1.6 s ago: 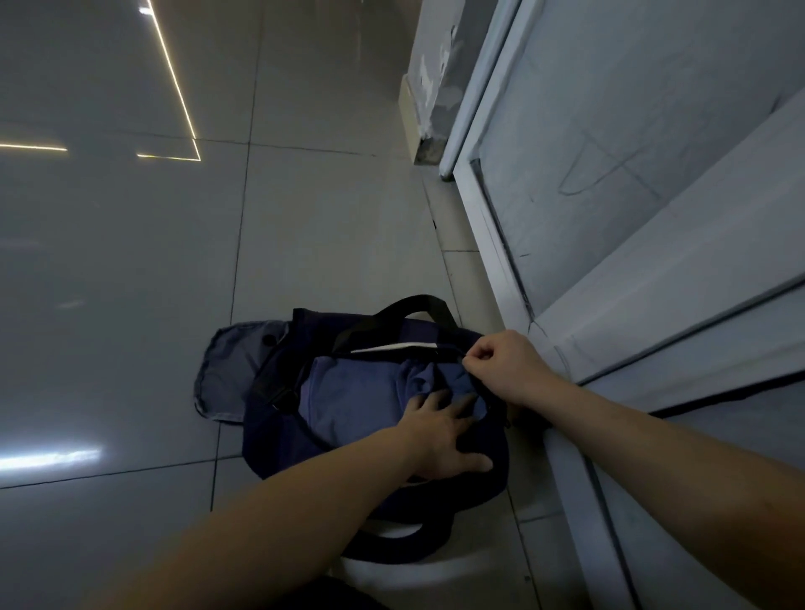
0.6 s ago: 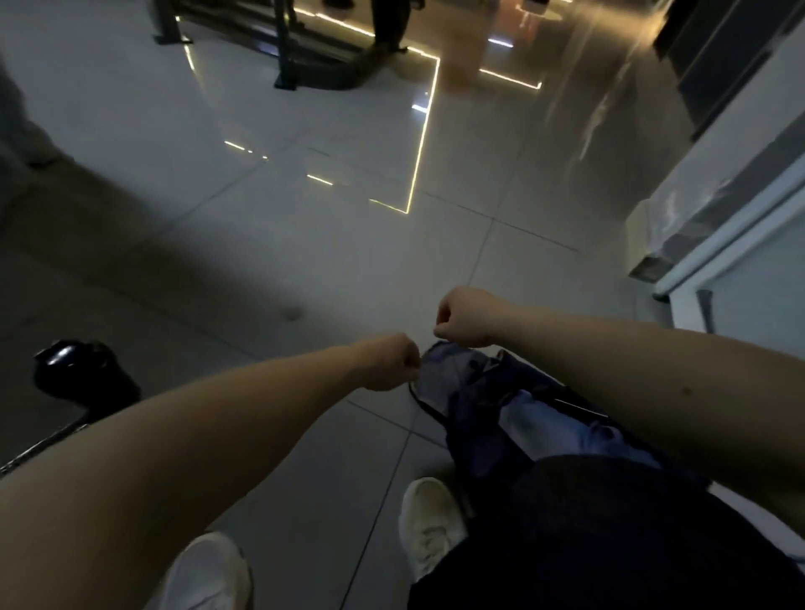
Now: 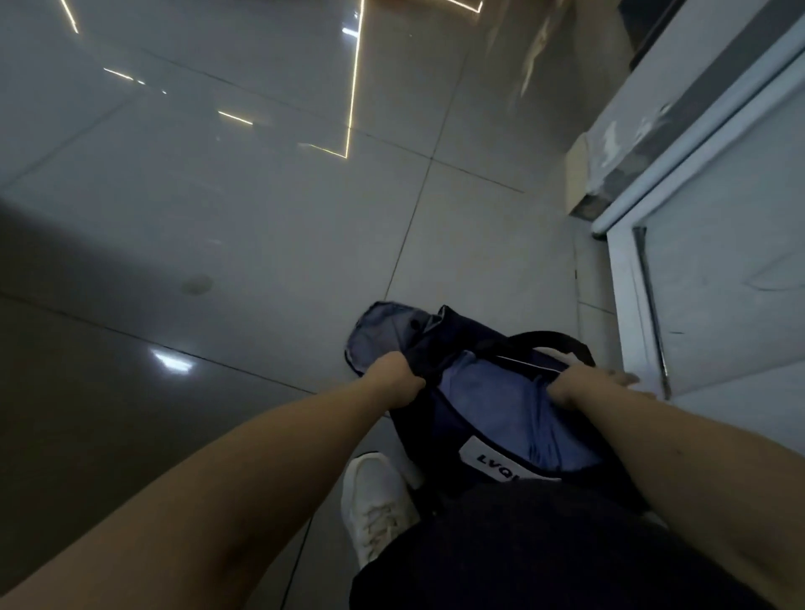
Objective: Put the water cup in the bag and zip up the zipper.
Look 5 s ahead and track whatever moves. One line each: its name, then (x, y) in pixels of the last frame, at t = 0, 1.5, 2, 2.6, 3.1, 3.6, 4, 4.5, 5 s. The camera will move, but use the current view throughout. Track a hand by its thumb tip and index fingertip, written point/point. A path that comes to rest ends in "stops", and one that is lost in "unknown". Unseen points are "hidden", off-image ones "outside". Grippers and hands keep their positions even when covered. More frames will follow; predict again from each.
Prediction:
navy duffel bag: (497, 415) (400, 368) (400, 368) (400, 368) (400, 368) (427, 359) (442, 364) (454, 362) (454, 360)
dark bottle with black lid: hidden hidden outside outside (98, 325) (255, 317) (315, 324) (343, 352) (344, 356)
left hand: (418, 380)/(407, 391) (76, 317)/(78, 324) outside outside (155, 330)/(131, 276) (288, 337)/(258, 288) (343, 341)/(314, 290) (371, 378)/(343, 333) (359, 389)/(338, 322)
right hand: (538, 390)/(584, 377) (158, 307)/(162, 285) outside outside (229, 316)/(238, 302) (318, 347)/(332, 336) (383, 354)/(379, 356) (392, 360)/(391, 340) (383, 362)/(398, 348)

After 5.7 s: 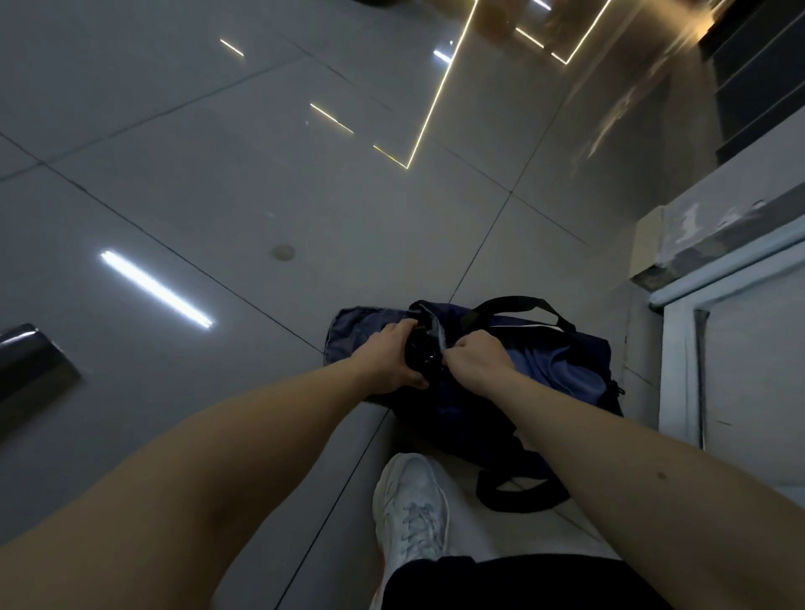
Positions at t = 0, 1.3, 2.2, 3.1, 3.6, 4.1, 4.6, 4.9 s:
navy duffel bag: (501, 387) (502, 382) (507, 391) (510, 388) (512, 399) stops
translucent bottle with gray lid: (28, 367) (28, 367) (28, 367) (28, 367) (28, 367) (28, 367) outside (35, 351)
left hand: (427, 387)/(413, 320) (449, 319)/(425, 331) (441, 331)/(427, 324) (434, 334)/(420, 331) (322, 328)/(320, 329) outside outside (11, 363)/outside
right hand: (449, 356)/(457, 371) (448, 354)/(451, 353) (438, 380)/(488, 359) (456, 354)/(475, 348) (333, 306)/(334, 315) (39, 339)/(43, 299) (24, 385)/outside (53, 367)/(50, 332)

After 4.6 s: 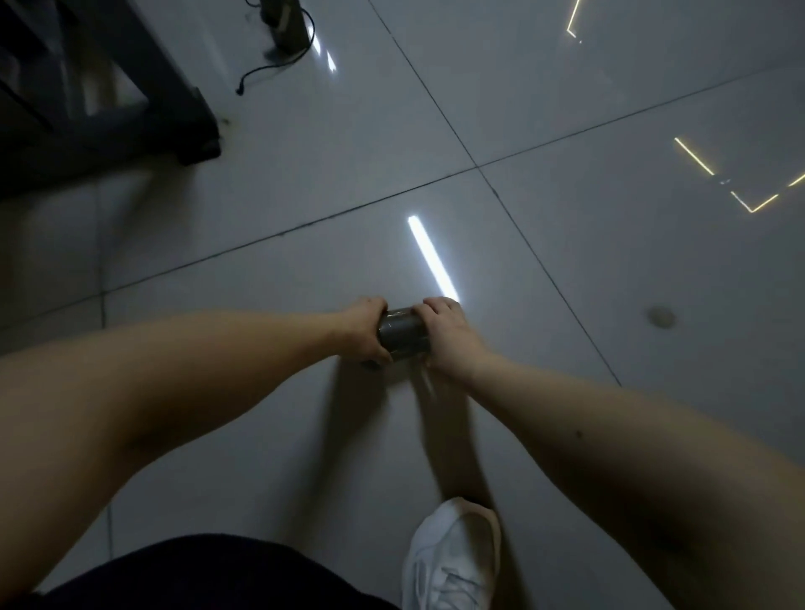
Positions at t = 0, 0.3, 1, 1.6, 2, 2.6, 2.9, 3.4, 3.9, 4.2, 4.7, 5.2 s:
translucent bottle with gray lid: (398, 333) (435, 329) outside outside (791, 491) outside (800, 495) outside outside outside outside outside
left hand: (390, 366)/(384, 322) (451, 354)/(441, 276) outside outside outside outside outside outside outside outside outside outside
right hand: (427, 358)/(416, 310) (458, 361)/(464, 329) outside outside outside outside outside outside outside outside outside outside

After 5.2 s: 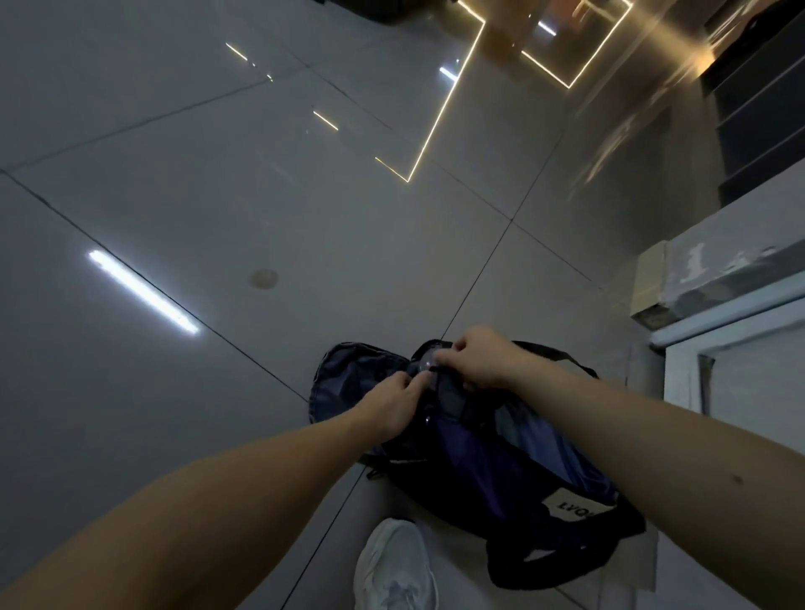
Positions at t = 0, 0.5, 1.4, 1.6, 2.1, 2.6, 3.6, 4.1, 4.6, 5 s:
navy duffel bag: (506, 453) (516, 450) (461, 404) (462, 405) (470, 400) (472, 384) (471, 375) (466, 400) (470, 403) (477, 414)
left hand: (430, 371)/(422, 391) (438, 381)/(428, 383) (382, 313)/(364, 316) (389, 303)/(359, 300) (610, 415)/(587, 399) (605, 404)/(603, 408) (614, 402)/(605, 404) (562, 373)/(554, 385) (544, 362)/(532, 370) (506, 350)/(494, 363)
right hand: (435, 357)/(457, 376) (593, 419)/(640, 418) (583, 421)/(575, 422) (565, 431)/(564, 429) (602, 412)/(604, 416) (616, 413)/(606, 420) (591, 420)/(589, 426) (574, 425)/(570, 433) (556, 403)/(556, 401) (505, 383)/(507, 364)

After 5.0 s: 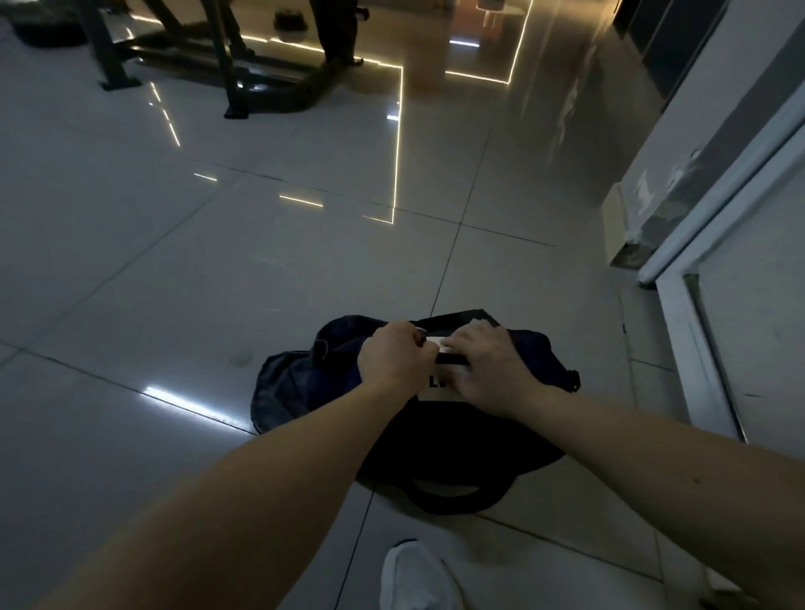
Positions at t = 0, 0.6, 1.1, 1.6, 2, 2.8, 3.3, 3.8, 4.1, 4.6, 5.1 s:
navy duffel bag: (428, 409) (417, 409) (413, 390) (430, 383) (422, 377) (384, 380) (353, 380) (363, 377) (368, 368) (374, 364) (368, 368)
left hand: (428, 342)/(423, 357) (328, 334)/(317, 352) (276, 345)/(279, 359) (273, 399)/(263, 408) (311, 358)/(300, 372) (283, 415)/(286, 425) (292, 444)/(281, 451) (285, 436)/(287, 422) (288, 438)/(295, 426) (303, 426)/(296, 425) (308, 413)/(303, 426)
right hand: (447, 371)/(447, 353) (460, 361)/(458, 358) (352, 360)/(359, 325) (321, 377)/(334, 344) (342, 356)/(353, 339) (303, 418)/(285, 381) (319, 439)/(306, 400) (365, 525)/(355, 519) (371, 513)/(369, 515) (346, 489)/(355, 502) (355, 494)/(347, 502)

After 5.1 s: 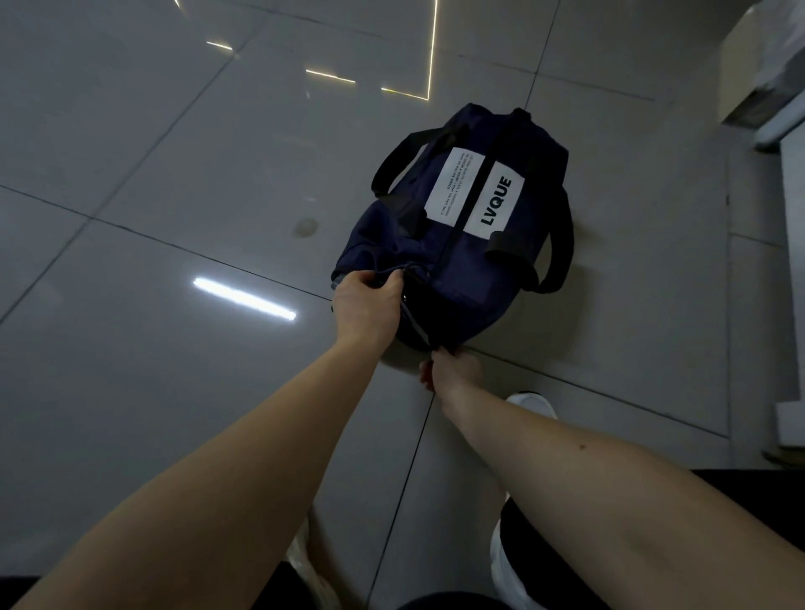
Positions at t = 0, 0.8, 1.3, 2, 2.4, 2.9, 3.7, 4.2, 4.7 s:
left hand: (399, 267)/(395, 280) (407, 328)/(403, 316) (434, 334)/(434, 322) (432, 323)/(429, 327) (401, 300)/(399, 300) (369, 288)/(369, 293) (341, 288)/(344, 293) stops
right hand: (437, 350)/(431, 356) (443, 325)/(436, 341) (446, 327)/(436, 336) (436, 331)/(430, 329) (434, 325)/(429, 332) (422, 299)/(430, 303) (377, 297)/(383, 272) (360, 301)/(366, 259) (375, 289)/(390, 273)

